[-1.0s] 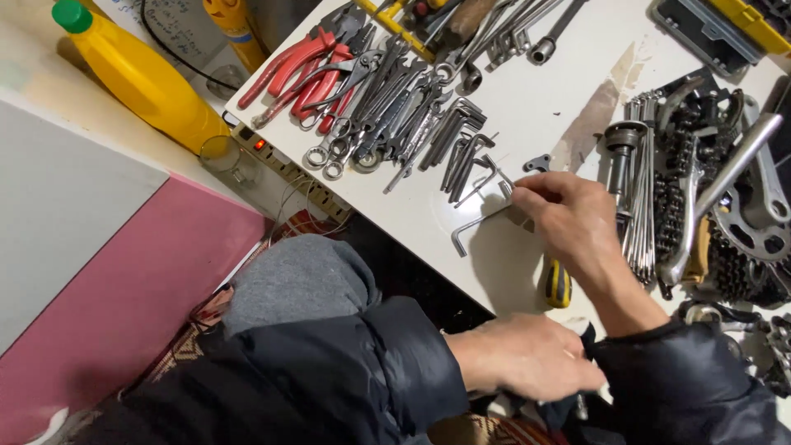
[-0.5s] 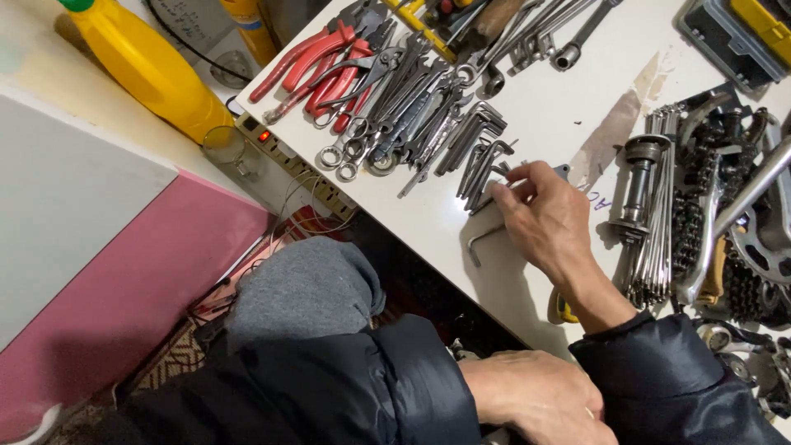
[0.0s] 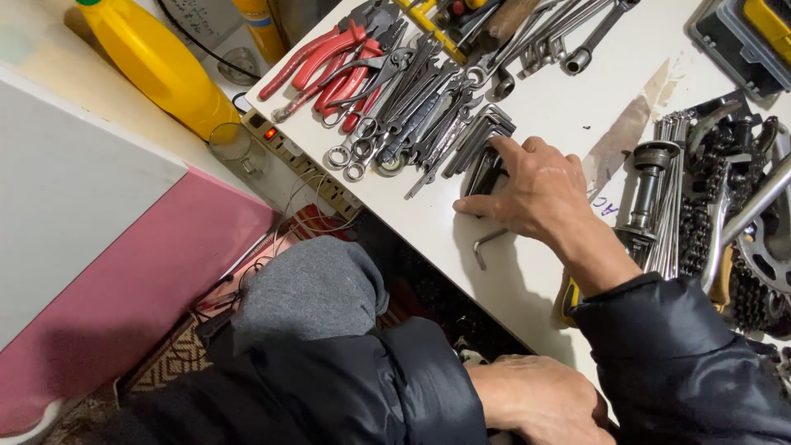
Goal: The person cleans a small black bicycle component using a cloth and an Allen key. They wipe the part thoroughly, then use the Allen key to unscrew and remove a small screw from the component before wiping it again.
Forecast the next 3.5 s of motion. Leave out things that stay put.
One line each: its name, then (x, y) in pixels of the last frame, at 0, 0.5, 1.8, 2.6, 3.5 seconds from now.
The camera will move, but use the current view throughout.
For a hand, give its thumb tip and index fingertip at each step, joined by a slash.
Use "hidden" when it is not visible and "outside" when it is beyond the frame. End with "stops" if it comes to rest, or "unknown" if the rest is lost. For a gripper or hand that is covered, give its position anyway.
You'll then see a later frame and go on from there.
dark Allen key: (482, 173) (483, 169) (726, 206) outside outside
black and white cloth: hidden hidden (650, 360) (720, 388) (735, 389)
small black bicycle component: hidden hidden hidden (784, 359) outside
left hand: outside/(579, 417) (547, 409)/(578, 420) (757, 277)/(697, 298) outside outside/(785, 282)
right hand: (453, 200)/(493, 134) (460, 194)/(490, 145) outside/(780, 221) outside outside

